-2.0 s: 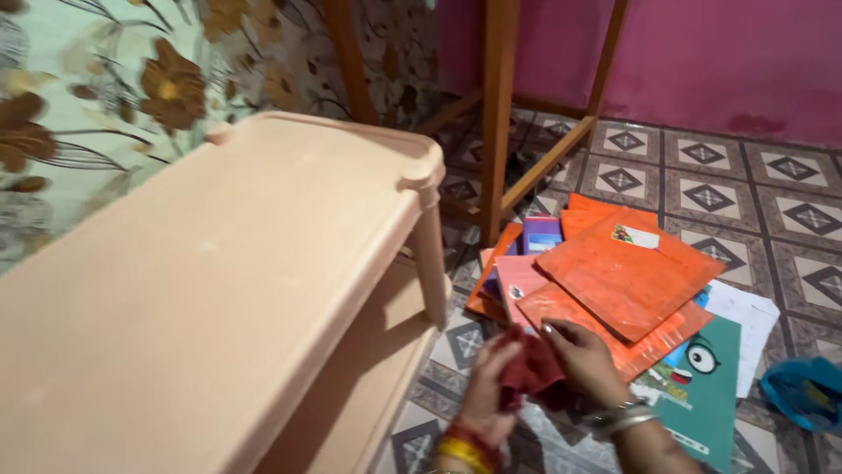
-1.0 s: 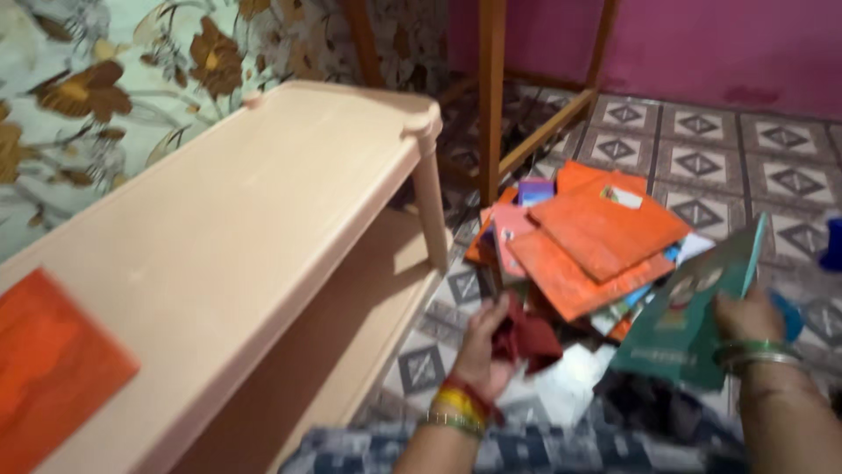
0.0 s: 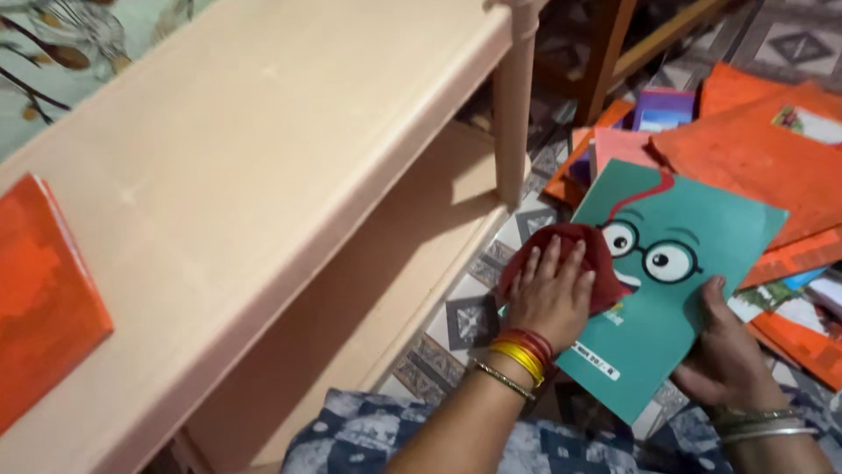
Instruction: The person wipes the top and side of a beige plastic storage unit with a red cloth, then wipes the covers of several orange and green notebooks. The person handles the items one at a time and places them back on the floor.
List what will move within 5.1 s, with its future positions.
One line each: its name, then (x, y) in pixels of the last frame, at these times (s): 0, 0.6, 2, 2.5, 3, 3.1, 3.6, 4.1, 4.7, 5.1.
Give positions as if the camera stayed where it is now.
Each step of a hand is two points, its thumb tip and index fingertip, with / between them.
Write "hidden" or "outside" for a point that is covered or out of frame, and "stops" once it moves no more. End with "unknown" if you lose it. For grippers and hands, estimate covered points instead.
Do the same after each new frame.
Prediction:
red cloth: (566, 261) (649, 256) (673, 279) (673, 270) (553, 205) (535, 201) (695, 253) (679, 241) outside outside
green notebook with cartoon face: (645, 279) (643, 278) (572, 290) (671, 327) (629, 302) (636, 295) (565, 289) (669, 312) outside outside
left hand: (607, 283)/(593, 245) (672, 295)/(666, 246) (716, 328)/(720, 292) (673, 266)/(640, 245) (537, 218)/(520, 213) (537, 215)/(526, 210) (689, 314)/(673, 293) (650, 285)/(650, 259) outside outside
right hand: (718, 273)/(657, 272) (745, 277)/(652, 252) (644, 365)/(640, 330) (679, 339)/(676, 311) (668, 342)/(669, 316) (675, 324)/(677, 304) (706, 335)/(711, 301) (781, 296)/(757, 280) outside unknown

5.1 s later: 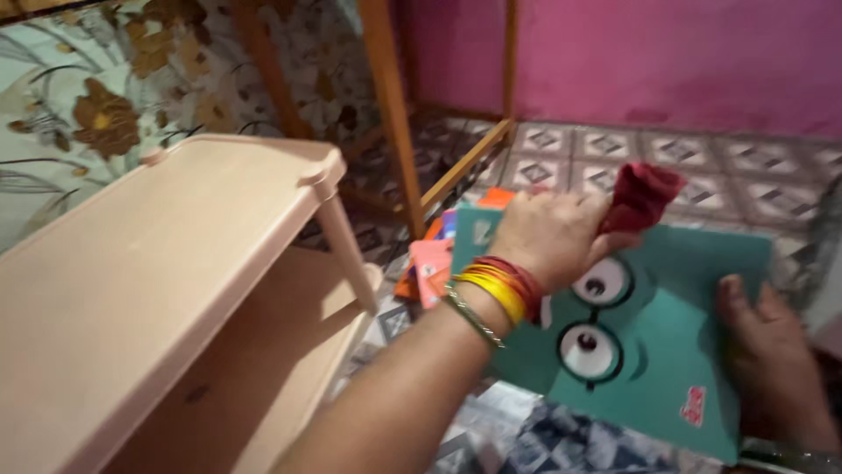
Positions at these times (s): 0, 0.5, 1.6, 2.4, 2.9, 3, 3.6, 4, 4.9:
red cloth: (638, 200) (689, 144) outside outside outside outside outside outside outside
green notebook with cartoon face: (618, 323) (768, 275) outside outside (823, 173) (833, 140) (806, 27) outside outside
left hand: (638, 240)/(606, 205) (706, 203)/(698, 146) outside outside outside outside outside outside outside
right hand: outside/(801, 196) (812, 306)/(772, 284) outside outside outside outside outside outside outside

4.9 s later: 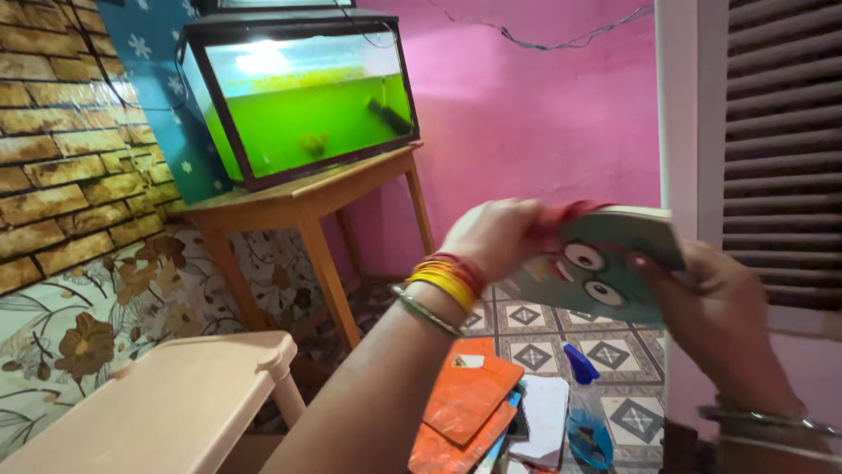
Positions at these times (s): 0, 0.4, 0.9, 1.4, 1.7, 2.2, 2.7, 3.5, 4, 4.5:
red cloth: (559, 221) (579, 132) (664, 162) (717, 221) (757, 298) (583, 130) (601, 165) (624, 262) (592, 300) outside
green notebook with cartoon face: (599, 266) (635, 263) (693, 246) (691, 236) (693, 227) (615, 252) (628, 272) (583, 256) (560, 292) outside
left hand: (550, 246)/(533, 232) (552, 138)/(558, 101) (670, 210)/(678, 137) (696, 285)/(724, 236) (693, 313)/(722, 288) (560, 214)/(560, 153) (589, 227)/(577, 173) (623, 328)/(628, 256) (586, 349)/(589, 293) outside
right hand: (644, 263)/(644, 241) (699, 304)/(698, 278) (780, 276)/(702, 261) (803, 270)/(728, 267) (753, 275)/(729, 266) (637, 262)/(632, 256) (675, 263)/(639, 267) (682, 273)/(618, 264) (639, 313)/(585, 306) outside

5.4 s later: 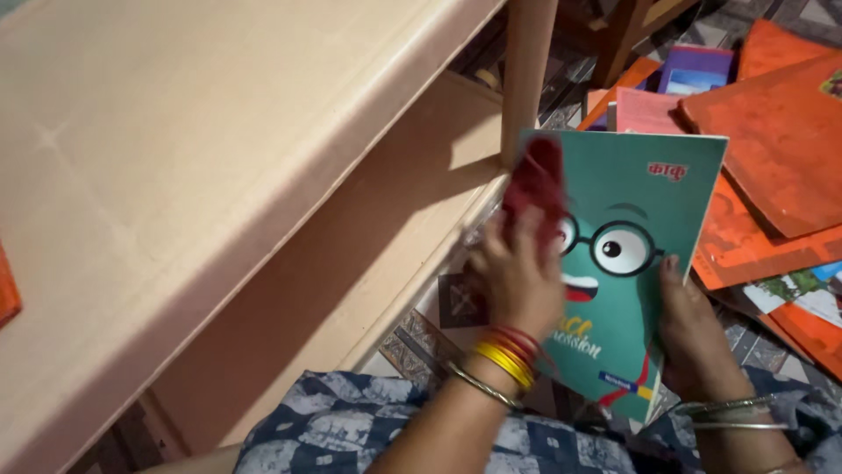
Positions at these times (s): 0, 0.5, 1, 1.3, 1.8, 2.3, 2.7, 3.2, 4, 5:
red cloth: (537, 195) (606, 219) (510, 228) (572, 238) (537, 229) (550, 213) (522, 250) (547, 243) (485, 222) (524, 230)
green notebook with cartoon face: (612, 263) (593, 276) (599, 268) (604, 278) (618, 278) (595, 273) (573, 285) (556, 289) (588, 281) (646, 256)
left hand: (556, 250)/(531, 218) (583, 245)/(591, 207) (512, 227)/(523, 210) (566, 231)/(580, 226) (554, 214)/(547, 195) (555, 210)/(563, 189) (564, 276)/(541, 256) (574, 260)/(572, 258) (502, 224)/(501, 226) (559, 253)/(548, 254)
right hand: (673, 256)/(634, 266) (642, 268)/(665, 253) (677, 266)/(667, 253) (669, 268)/(668, 253) (699, 263)/(693, 251) (619, 279)/(612, 263) (611, 294)/(600, 294) (616, 276)/(597, 290) (678, 249)/(634, 272) (770, 247)/(698, 233)

